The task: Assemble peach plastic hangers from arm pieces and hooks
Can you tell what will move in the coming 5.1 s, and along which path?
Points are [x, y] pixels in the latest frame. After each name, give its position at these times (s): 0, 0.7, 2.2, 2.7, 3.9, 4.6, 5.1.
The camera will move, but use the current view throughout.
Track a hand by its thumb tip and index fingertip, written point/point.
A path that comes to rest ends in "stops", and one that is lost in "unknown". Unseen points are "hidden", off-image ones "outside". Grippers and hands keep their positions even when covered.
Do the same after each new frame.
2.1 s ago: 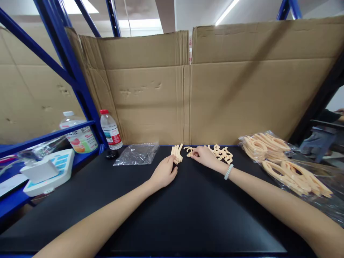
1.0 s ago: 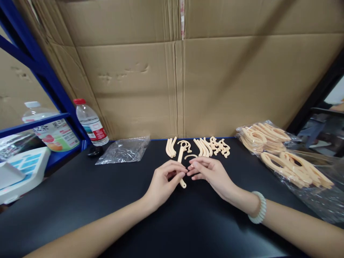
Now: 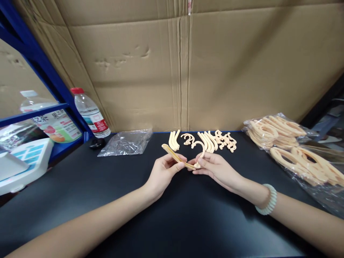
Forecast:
peach plastic hanger arm: [176, 158] [178, 161] [173, 154] [172, 152] [176, 154] [175, 153] [169, 150]
peach plastic hanger hook: [201, 148] [200, 148] [189, 146] [188, 146] [186, 155] [187, 148] [186, 142]
peach plastic hanger arm: [203, 139] [203, 139] [203, 139] [199, 148] [199, 151] [199, 149] [210, 158]
left hand: [186, 164]/[185, 160] [189, 167]/[187, 164] [191, 163]/[184, 159] [191, 164]/[183, 159] [194, 170]/[185, 163] [192, 168]/[185, 162] [187, 162]/[180, 157]
right hand: [196, 158]/[196, 164] [194, 160]/[198, 164] [207, 148]/[201, 151] [206, 148]/[202, 148] [193, 169]/[192, 165] [192, 169]/[196, 168] [210, 163]/[209, 158]

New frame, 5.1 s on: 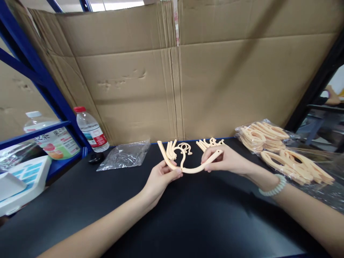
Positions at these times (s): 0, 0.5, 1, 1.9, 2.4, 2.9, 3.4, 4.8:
peach plastic hanger arm: [167, 161] [175, 167] [177, 170] stops
peach plastic hanger hook: [182, 152] [192, 152] stops
peach plastic hanger arm: [204, 166] [211, 168] [211, 167] [214, 167] stops
left hand: [184, 171]/[177, 166] [171, 167]/[168, 165] [172, 170]/[170, 171] [168, 165]/[170, 164] [167, 159]/[171, 156] [167, 163]/[172, 153] [167, 162]/[173, 157] [165, 161]/[169, 165]
right hand: [204, 170]/[204, 166] [219, 166]/[218, 167] [216, 168]/[216, 170] unknown

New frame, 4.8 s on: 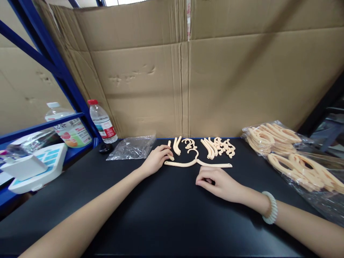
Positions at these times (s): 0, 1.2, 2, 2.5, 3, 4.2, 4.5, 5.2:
peach plastic hanger arm: [169, 146] [172, 153] [178, 168] [179, 171] [180, 172] [178, 161] [176, 160] [175, 159]
peach plastic hanger hook: [190, 143] [192, 140] [206, 153] [202, 155] [203, 156] [199, 155] [197, 153] [196, 152]
left hand: [169, 155]/[173, 159] [178, 162]/[171, 154] [191, 171]/[185, 172] [192, 174]/[187, 177] [193, 176]/[187, 178] [195, 174]/[188, 167] [193, 172]/[187, 166] [192, 170]/[186, 165]
right hand: [198, 183]/[198, 187] [194, 143]/[197, 144] [201, 168]/[201, 169] [200, 171]/[202, 174] [198, 171]/[203, 173] [200, 163]/[198, 166] [210, 155]/[207, 156] [216, 142]/[211, 142]

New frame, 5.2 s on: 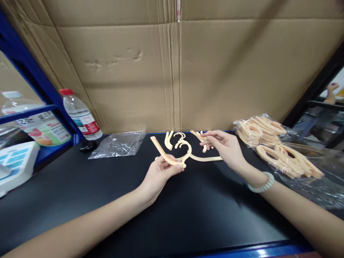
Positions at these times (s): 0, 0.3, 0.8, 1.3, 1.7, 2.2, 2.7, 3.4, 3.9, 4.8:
peach plastic hanger arm: [164, 156] [162, 158] [165, 159] [163, 161] [166, 162] [166, 160] [164, 160] [166, 154] [171, 158] [173, 160]
peach plastic hanger hook: [187, 147] [174, 150] [176, 152] [176, 160] [177, 164] [179, 157] [178, 153] [187, 137] [189, 143] [188, 145]
peach plastic hanger arm: [201, 138] [191, 153] [192, 141] [195, 147] [191, 153] [190, 151] [191, 148] [206, 154] [207, 159] [207, 159]
left hand: [183, 166]/[177, 161] [184, 168]/[177, 163] [185, 170]/[181, 165] [187, 172]/[185, 171] [189, 175]/[186, 172] [187, 174]/[184, 170] [187, 174]/[183, 171] [167, 154]/[166, 150] [164, 163]/[164, 163] [167, 164]/[170, 160]
right hand: [207, 136]/[203, 136] [202, 146]/[199, 147] [198, 155]/[200, 140] [190, 165]/[188, 159] [188, 169]/[187, 165] [189, 171]/[189, 169] [187, 170]/[188, 166] [209, 155]/[208, 154] [212, 162]/[215, 162] [213, 162]/[215, 162]

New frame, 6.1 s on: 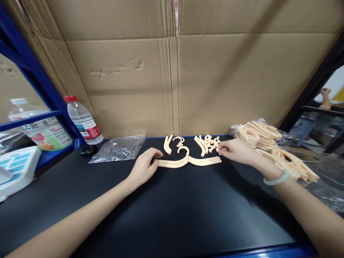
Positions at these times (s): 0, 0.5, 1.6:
left hand: [155, 161]/[162, 158] [157, 159]/[162, 157] [151, 156]/[154, 163]
right hand: [220, 151]/[223, 155] [229, 155]/[230, 159] [234, 159]/[233, 163]

